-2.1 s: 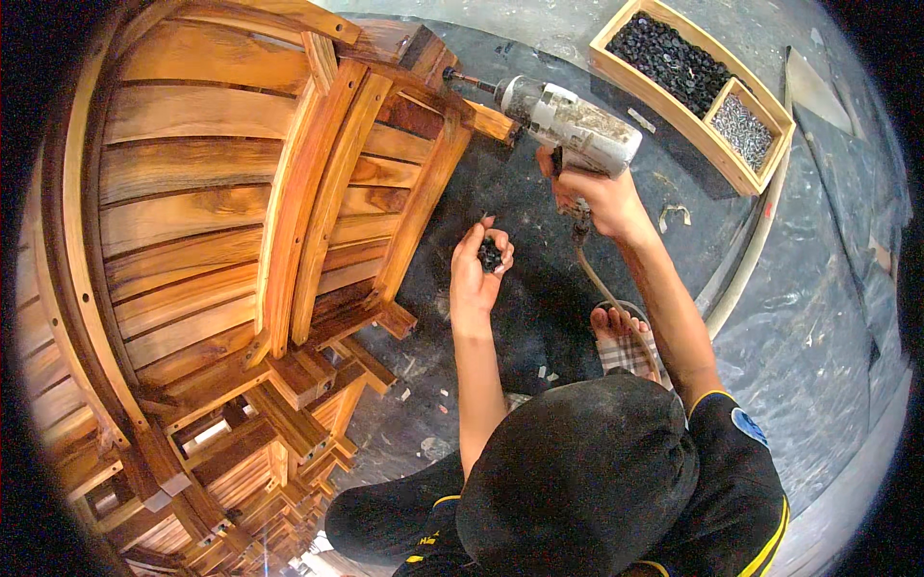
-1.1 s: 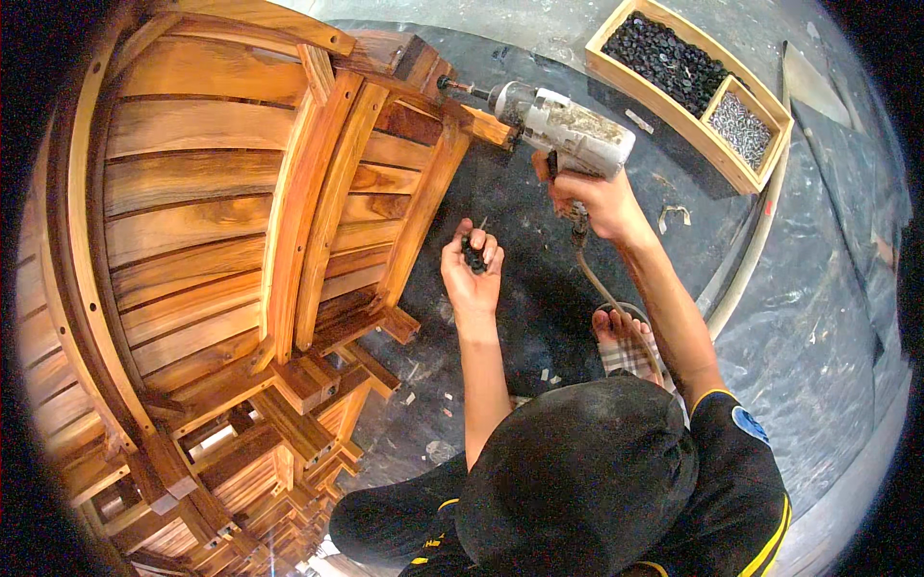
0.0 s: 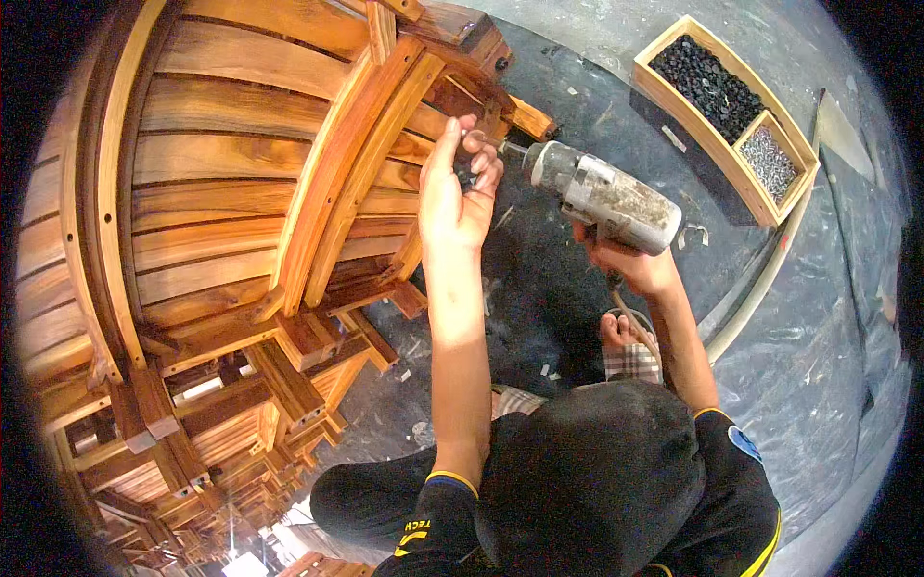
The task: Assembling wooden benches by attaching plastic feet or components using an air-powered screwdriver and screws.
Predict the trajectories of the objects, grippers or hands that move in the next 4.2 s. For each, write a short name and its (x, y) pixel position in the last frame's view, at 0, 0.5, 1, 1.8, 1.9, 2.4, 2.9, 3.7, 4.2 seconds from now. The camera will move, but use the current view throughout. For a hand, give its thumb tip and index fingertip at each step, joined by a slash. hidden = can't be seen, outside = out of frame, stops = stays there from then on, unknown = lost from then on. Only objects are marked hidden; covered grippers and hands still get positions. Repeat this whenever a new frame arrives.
silver air-powered screwdriver: (606, 199) (604, 203) (607, 200) (589, 226) (594, 229) (630, 218) (631, 218) (631, 141) (622, 123)
handful of black plastic feet: (465, 173) (467, 182) (484, 188) (472, 217) (473, 218) (493, 203) (484, 200) (512, 118) (507, 110)
left hand: (446, 125)/(463, 128) (452, 120)/(475, 129) (459, 131)/(494, 127) (461, 177)/(473, 181) (467, 176)/(479, 183) (482, 153)/(509, 152) (467, 138)/(501, 146) (505, 56)/(536, 56) (496, 52)/(520, 40)
right hand: (590, 253)/(580, 215) (589, 260)/(580, 217) (585, 254)/(581, 220) (581, 279)/(579, 231) (585, 282)/(583, 235) (608, 276)/(607, 235) (612, 277)/(605, 240) (613, 193)/(606, 164) (601, 177)/(595, 142)

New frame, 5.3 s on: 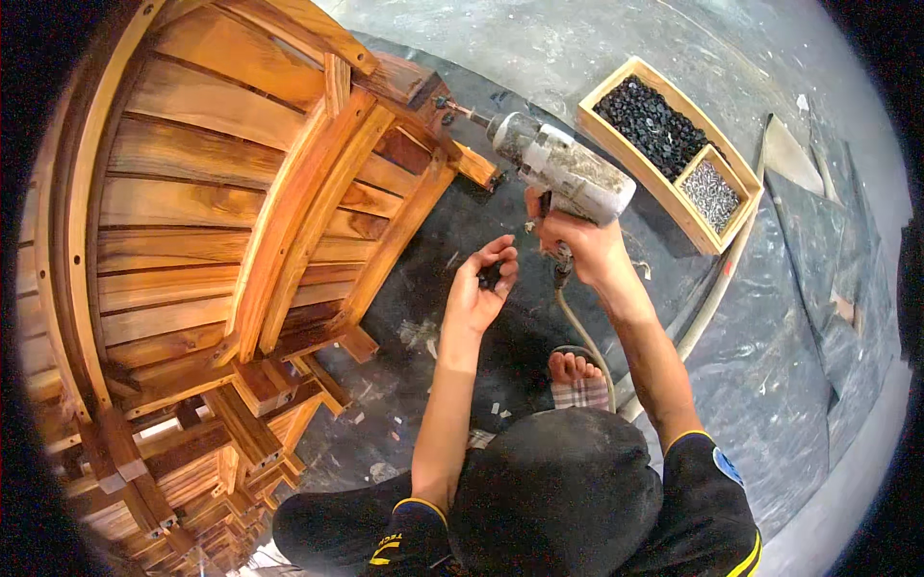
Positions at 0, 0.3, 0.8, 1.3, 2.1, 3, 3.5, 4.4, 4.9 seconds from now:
silver air-powered screwdriver: (566, 169) (563, 166) (561, 160) (559, 160) (560, 245) (566, 264) (561, 268) (539, 291) (535, 282)
handful of black plastic feet: (489, 276) (480, 287) (502, 297) (502, 298) (482, 292) (451, 291) (445, 290) (417, 305) (413, 300)
black plastic foot with screw: (440, 102) (433, 102) (424, 102) stops
left hand: (491, 253)/(506, 239) (484, 266)/(500, 253) (508, 275)/(522, 261) (508, 276)/(520, 264) (485, 268)/(494, 256) (448, 278)/(459, 245) (442, 275)/(449, 245) (390, 256)/(413, 263) (377, 261)/(410, 242)
right hand: (542, 225)/(541, 208) (541, 225)/(538, 201) (538, 225)/(536, 203) (536, 224)/(536, 203) (551, 291)/(543, 266) (553, 313)/(546, 286) (551, 314)/(539, 285) (539, 341)/(525, 305) (519, 333)/(509, 303)

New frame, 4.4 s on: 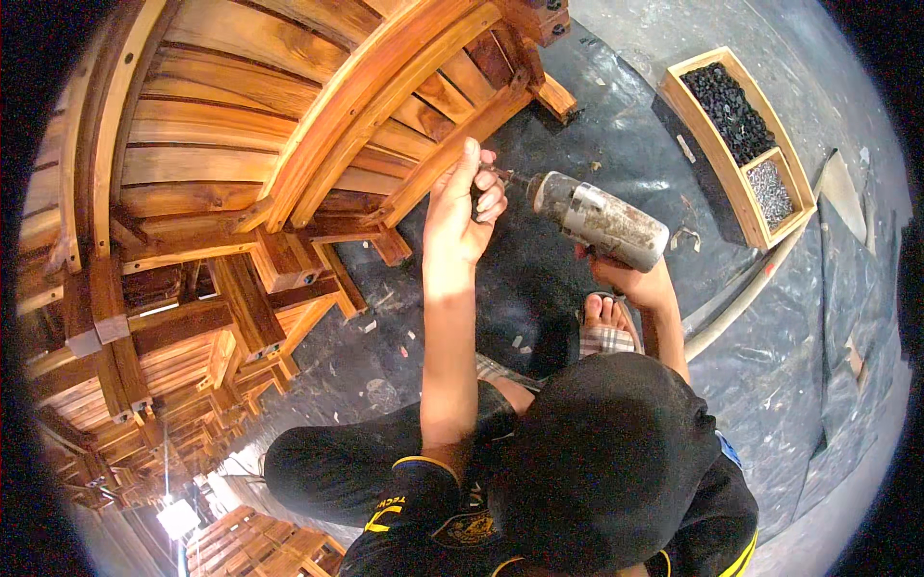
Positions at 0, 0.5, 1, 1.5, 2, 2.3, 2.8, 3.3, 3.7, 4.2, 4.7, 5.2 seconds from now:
silver air-powered screwdriver: (601, 221) (599, 210) (616, 194) (634, 195) (622, 202) (612, 200) (607, 204) (593, 211) (591, 210) (587, 222) (593, 226) (623, 224)
handful of black plastic feet: (476, 201) (476, 193) (482, 222) hidden hidden hidden hidden hidden (492, 185) (476, 186) (486, 188) (480, 213)
left hand: (462, 144)/(483, 158) (448, 144)/(486, 135) (466, 191)/(486, 189) (505, 152)/(503, 168) (518, 146)/(511, 162) (508, 148)/(505, 163) (521, 150)/(517, 163) (518, 159)/(514, 171) (496, 157)/(504, 166) (471, 140)/(495, 149) (466, 137)/(493, 135) (467, 174)/(493, 167)
right hand: (590, 271)/(583, 231) (572, 257)/(568, 224) (593, 244)/(592, 232) (606, 247)/(609, 242) (600, 251)/(599, 220) (596, 249)/(592, 219) (592, 252)/(589, 220) (577, 253)/(571, 219) (584, 255)/(576, 223) (579, 264)/(577, 237) (576, 269)/(581, 236) (588, 270)/(596, 240)

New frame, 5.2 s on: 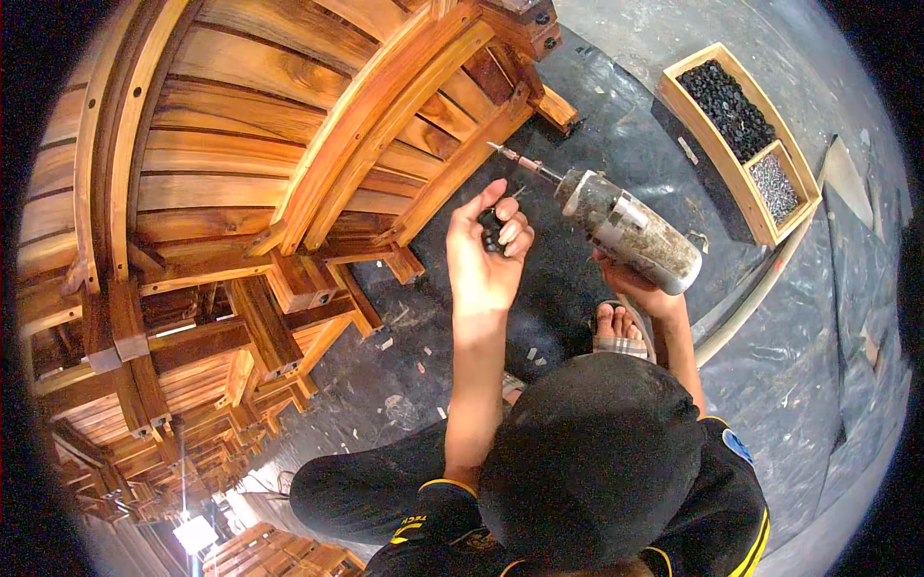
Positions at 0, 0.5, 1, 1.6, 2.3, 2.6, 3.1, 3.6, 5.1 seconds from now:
silver air-powered screwdriver: (632, 232) (623, 234) (620, 234) (617, 235) (614, 235) (611, 237) (623, 229) (701, 98) hidden
handful of black plastic feet: (491, 229) (474, 217) (469, 216) (468, 211) (471, 205) (469, 201) (487, 186) outside hidden
left hand: (476, 192)/(501, 184) (454, 177)/(480, 180) (453, 171)/(479, 173) (453, 167)/(480, 176) (446, 156)/(477, 160) (442, 152)/(477, 158) (481, 136)/(502, 147) outside (580, 172)/(595, 184)
right hand: (601, 279)/(607, 250) (599, 277)/(599, 249) (595, 286)/(603, 250) (593, 286)/(603, 248) (592, 289)/(600, 248) (592, 286)/(599, 245) (611, 267)/(614, 236) (662, 139)/(658, 110) unknown

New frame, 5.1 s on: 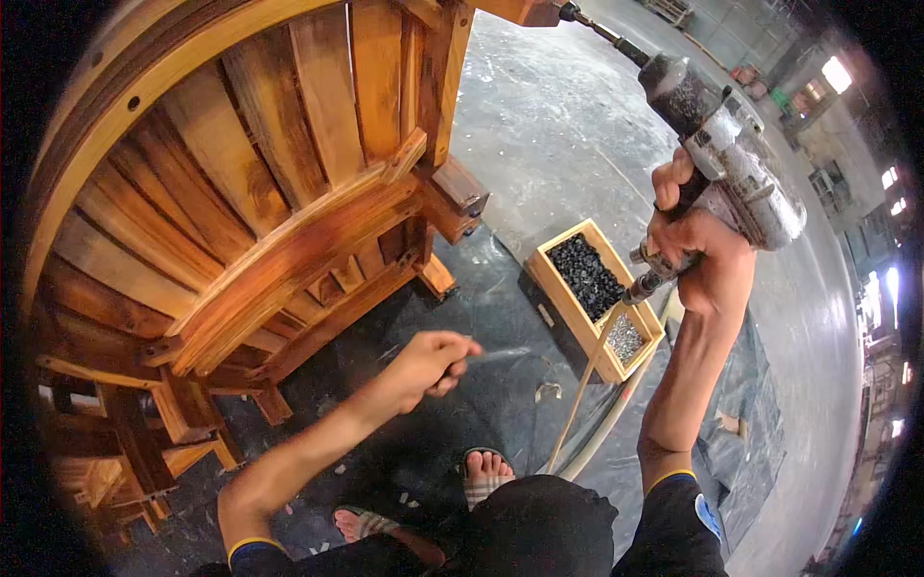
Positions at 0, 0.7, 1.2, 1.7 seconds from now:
left hand: (469, 343)/(480, 353) (438, 400)/(446, 404) (436, 417)/(444, 424) (447, 416)/(453, 424)

